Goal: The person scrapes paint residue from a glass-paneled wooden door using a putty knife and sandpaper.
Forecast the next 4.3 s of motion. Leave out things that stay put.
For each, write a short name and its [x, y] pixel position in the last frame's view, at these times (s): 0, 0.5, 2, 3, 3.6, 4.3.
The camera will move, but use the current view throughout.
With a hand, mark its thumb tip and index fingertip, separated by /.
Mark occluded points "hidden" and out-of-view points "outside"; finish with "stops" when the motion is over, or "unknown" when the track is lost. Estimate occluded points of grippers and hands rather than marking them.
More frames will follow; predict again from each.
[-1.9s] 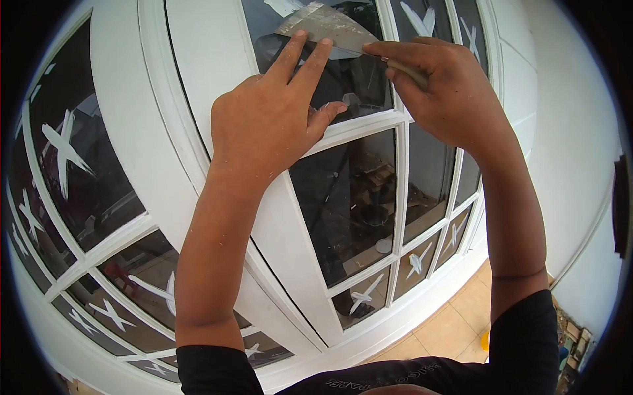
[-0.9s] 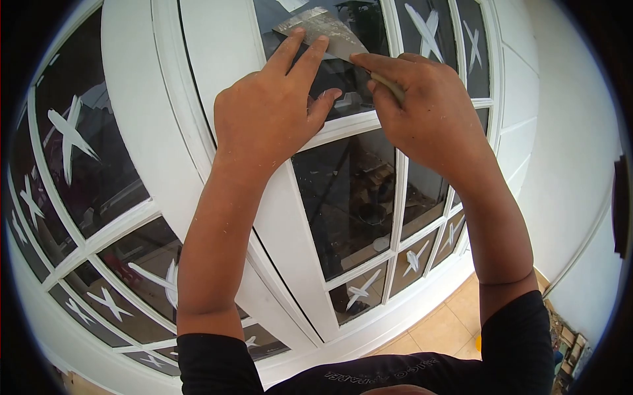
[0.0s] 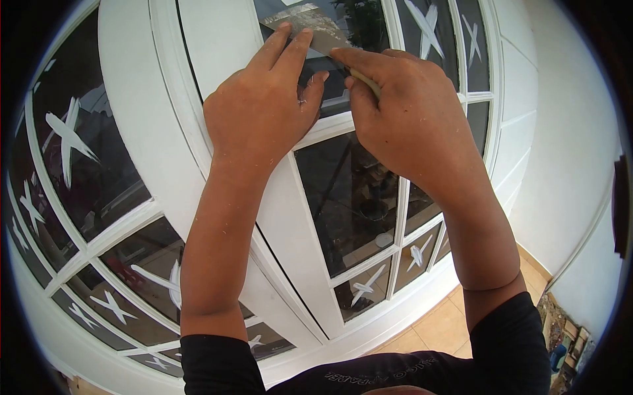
metal putty knife with wooden handle: [329, 40] [332, 36] [350, 11] [335, 17] [328, 15] [344, 14]
left hand: [319, 76]/[308, 34] [321, 81]/[312, 31] [331, 90]/[335, 36] [329, 79]/[330, 30] [324, 79]/[329, 28] [332, 83]/[332, 30]
right hand: [364, 81]/[350, 55] [365, 77]/[350, 52] [398, 33]/[382, 22] [367, 49]/[354, 40] [360, 49]/[355, 42] [377, 39]/[368, 24]

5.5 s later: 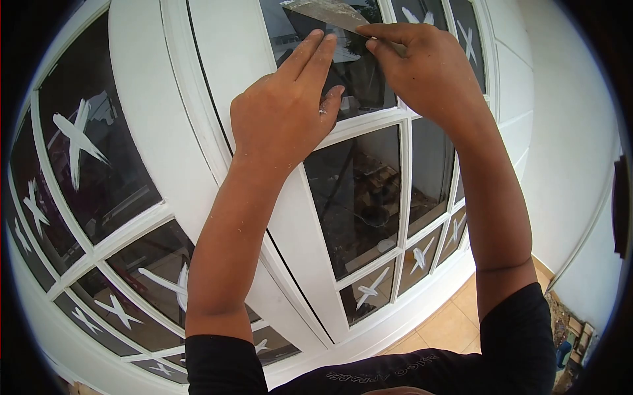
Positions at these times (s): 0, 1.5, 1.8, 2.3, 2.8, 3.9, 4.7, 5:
metal putty knife with wooden handle: [348, 20] [352, 17] [355, 27] [356, 48] [386, 22] [509, 229] [506, 308] [467, 370]
reddish-brown sandpaper piece: hidden [327, 123] [326, 125] [324, 134] [331, 110] hidden [410, 311] [366, 365]
left hand: [334, 88]/[331, 42] [332, 90]/[331, 45] [332, 89]/[329, 46] [327, 94]/[316, 86] [344, 110]/[321, 95] [325, 8]/outside [408, 311]/[420, 283] outside
right hand: [376, 43]/[369, 32] [377, 44]/[370, 30] [380, 50]/[373, 40] [380, 71]/[370, 59] [415, 68]/[407, 48] [515, 246]/[513, 237] [503, 329]/[507, 317] [470, 385]/[480, 366]

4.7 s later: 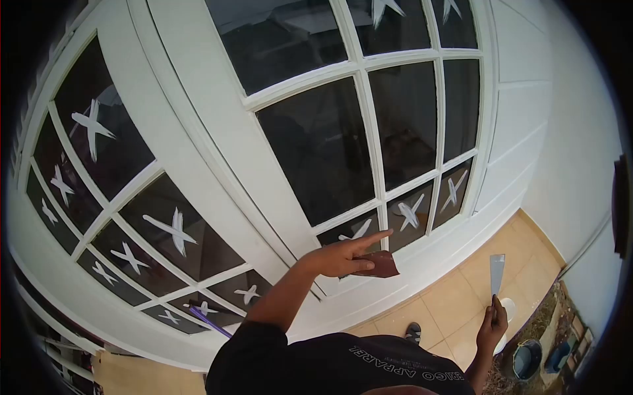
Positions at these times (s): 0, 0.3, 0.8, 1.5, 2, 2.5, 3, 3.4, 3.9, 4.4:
metal putty knife with wooden handle: [496, 284] [445, 345] [423, 322] [505, 289] [530, 273] [476, 276] [434, 67] [410, 66] [399, 68] [395, 72]
reddish-brown sandpaper piece: [377, 265] [345, 320] [323, 353] [369, 314] [406, 275] [382, 250] [359, 68] [363, 64] [351, 92] [351, 95]
left hand: [374, 264]/[389, 237] [322, 354]/[324, 353] [322, 347]/[323, 344] [368, 333]/[360, 330] [403, 281]/[402, 276] [386, 254]/[386, 239] [363, 60]/[381, 50] [372, 52]/[391, 48] [374, 67]/[387, 58] [373, 70]/[382, 57]
right hand: [489, 307]/[496, 295] [446, 363]/[459, 344] [429, 338]/[434, 321] [516, 332]/[519, 331] [523, 291]/[524, 289] [477, 288]/[484, 274] [451, 106]/[448, 82] [418, 102]/[416, 79] [405, 97]/[401, 78] [402, 100]/[402, 80]

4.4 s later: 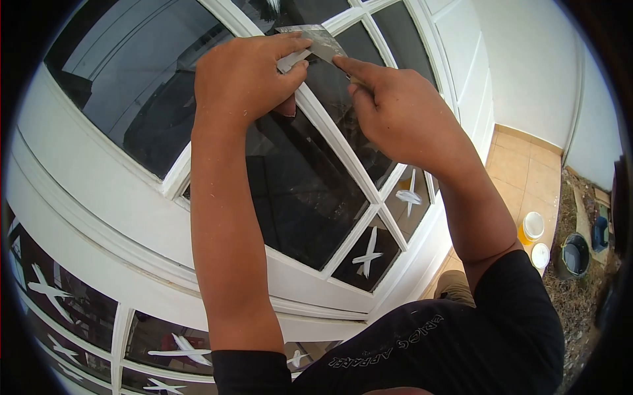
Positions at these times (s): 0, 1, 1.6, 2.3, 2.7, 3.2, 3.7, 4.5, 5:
metal putty knife with wooden handle: [329, 49] [320, 27] [320, 32] [321, 29] [322, 24] [319, 17] [312, 10] [314, 19] [315, 24]
left hand: [298, 62]/[301, 40] [294, 58]/[305, 27] [290, 55]/[303, 28] [287, 56]/[302, 27] [287, 61]/[304, 30] [287, 58]/[305, 23] [288, 56]/[307, 16] [288, 57]/[304, 21] [289, 57]/[303, 20]
right hand: [357, 82]/[342, 56] [355, 59]/[339, 45] [354, 61]/[338, 43] [356, 57]/[340, 40] [359, 53]/[342, 39] [357, 46]/[341, 30] [352, 47]/[337, 32] [347, 48]/[333, 29] [346, 54]/[332, 37]

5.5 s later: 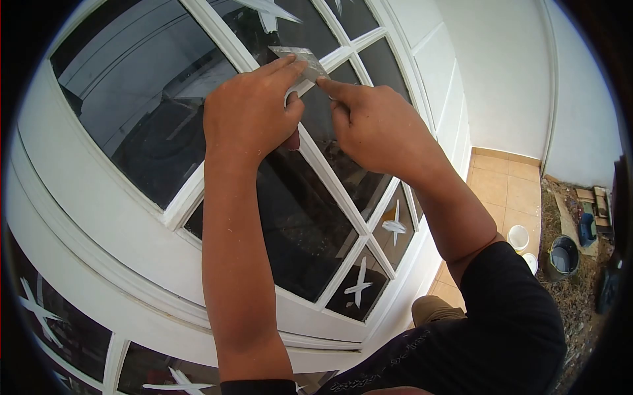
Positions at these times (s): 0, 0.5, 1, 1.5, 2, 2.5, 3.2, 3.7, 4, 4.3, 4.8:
metal putty knife with wooden handle: [313, 68] [310, 65] [311, 56] [305, 46] [303, 44] [305, 47] [304, 46] [306, 42] [305, 40] [308, 47] [302, 44]
reddish-brown sandpaper piece: [292, 139] [291, 123] [285, 121] [288, 120] [295, 142] [298, 146] [297, 147] [297, 147] [297, 146] stops
left hand: [286, 96]/[299, 66] [277, 84]/[285, 63] [257, 81]/[257, 73] [261, 83]/[260, 71] [286, 95]/[302, 56] [291, 100]/[306, 56] [291, 99]/[305, 60] [291, 98]/[306, 61] [291, 97]/[305, 61] [291, 94]/[305, 62] [289, 90]/[302, 61]
right hand: [341, 100]/[327, 81] [342, 105]/[328, 86] [345, 101]/[332, 82] [337, 86]/[323, 68] [333, 85]/[320, 64] [336, 88]/[322, 70] [337, 84]/[322, 66] [335, 79]/[322, 61] [338, 81]/[325, 64] [341, 82]/[326, 65] [337, 79]/[321, 60]

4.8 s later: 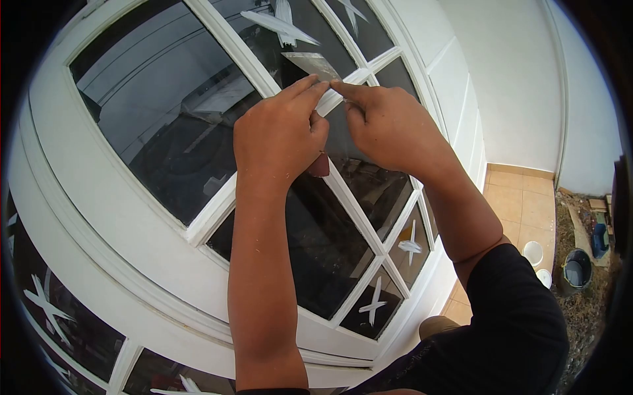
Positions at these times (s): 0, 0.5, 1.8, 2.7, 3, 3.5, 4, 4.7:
metal putty knife with wooden handle: [321, 69] [319, 69] [319, 60] [324, 63] [398, 132] [425, 179] [412, 181] [431, 212]
reddish-brown sandpaper piece: [318, 165] [320, 159] [319, 157] [317, 149] [315, 148] [361, 173] [360, 167] [357, 219]
left hand: [309, 114]/[322, 86] [306, 111]/[314, 84] [307, 112]/[313, 83] [297, 105]/[304, 76] [295, 84]/[293, 68] [363, 102]/[359, 89] [367, 109]/[367, 91] [409, 174]/[403, 168]
right hand: [356, 104]/[340, 85] [350, 109]/[335, 85] [338, 107]/[340, 92] [358, 102]/[341, 80] [433, 170]/[427, 143] [459, 209]/[455, 183] [446, 205]/[442, 182] [459, 226]/[428, 247]

